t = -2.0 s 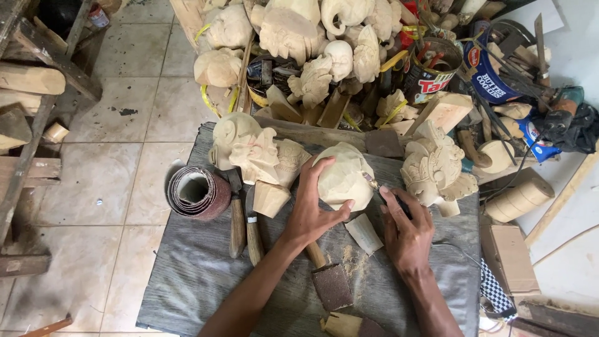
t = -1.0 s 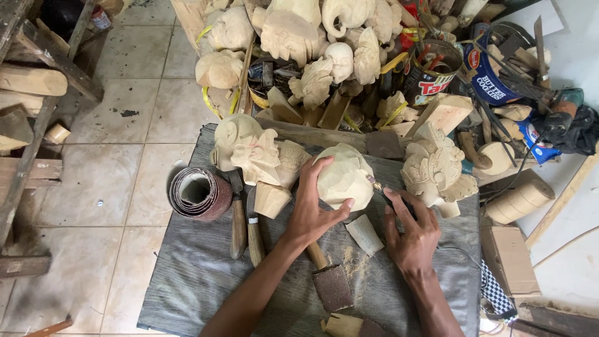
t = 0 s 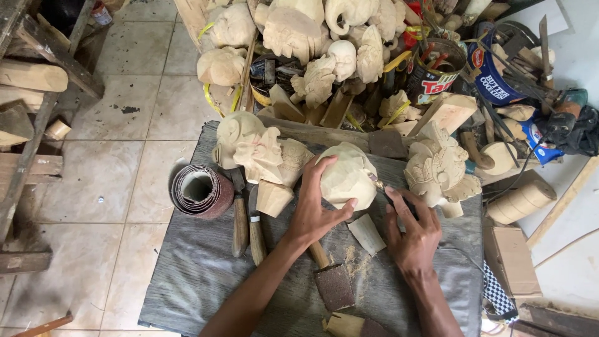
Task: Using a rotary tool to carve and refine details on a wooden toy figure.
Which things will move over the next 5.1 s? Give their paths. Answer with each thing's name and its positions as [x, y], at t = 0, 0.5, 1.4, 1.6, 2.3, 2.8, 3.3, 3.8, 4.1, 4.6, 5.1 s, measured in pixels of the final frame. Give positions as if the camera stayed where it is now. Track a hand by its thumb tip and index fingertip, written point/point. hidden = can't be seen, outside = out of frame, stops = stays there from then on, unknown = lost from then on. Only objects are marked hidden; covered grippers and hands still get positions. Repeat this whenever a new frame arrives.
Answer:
right hand: [393, 205]/[386, 190] [398, 207]/[389, 190] [394, 206]/[386, 189] [397, 206]/[389, 189] [398, 207]/[390, 190] [394, 205]/[386, 188] [394, 204]/[386, 187] [399, 207]/[393, 191] [402, 206]/[394, 190] [395, 205]/[387, 188] [405, 208]/[398, 189]

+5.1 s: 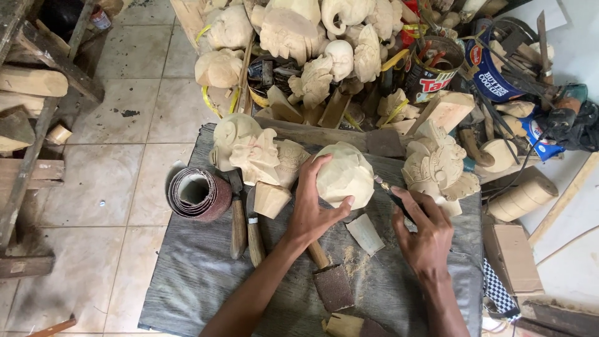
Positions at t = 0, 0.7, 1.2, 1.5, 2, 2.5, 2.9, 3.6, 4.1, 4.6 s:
right hand: [403, 207]/[395, 189] [395, 205]/[386, 188] [398, 207]/[389, 189] [395, 206]/[388, 188] [390, 204]/[384, 185] [391, 205]/[385, 185] [391, 205]/[385, 186] [393, 205]/[386, 186] stops

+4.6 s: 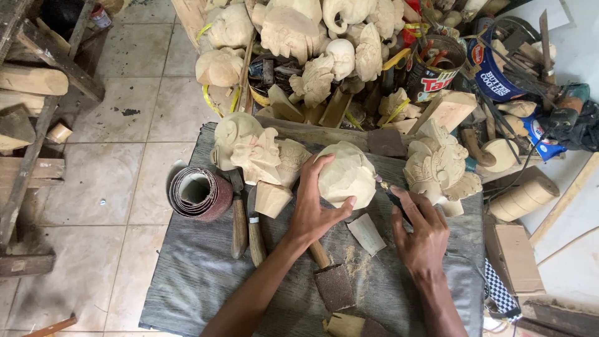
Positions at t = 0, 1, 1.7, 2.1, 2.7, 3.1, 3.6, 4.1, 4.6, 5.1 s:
dark corded rotary tool: [406, 209] [400, 207] [396, 207] [397, 207] [397, 209] [401, 210] [396, 210] stops
right hand: [399, 206]/[392, 189] [394, 205]/[386, 187] [389, 206]/[382, 186] [390, 205]/[383, 187] [390, 206]/[383, 187] [396, 208]/[389, 190] [390, 208]/[387, 190] [388, 210]/[386, 192] stops

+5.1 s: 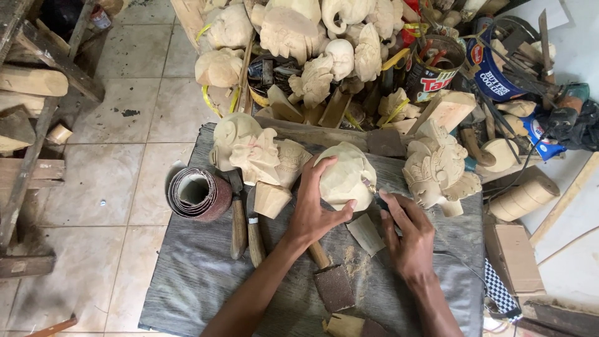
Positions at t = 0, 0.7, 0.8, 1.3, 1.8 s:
right hand: [384, 211]/[384, 191] [384, 210]/[383, 191] [383, 211]/[384, 192] [399, 209]/[404, 189] [384, 213]/[386, 191]

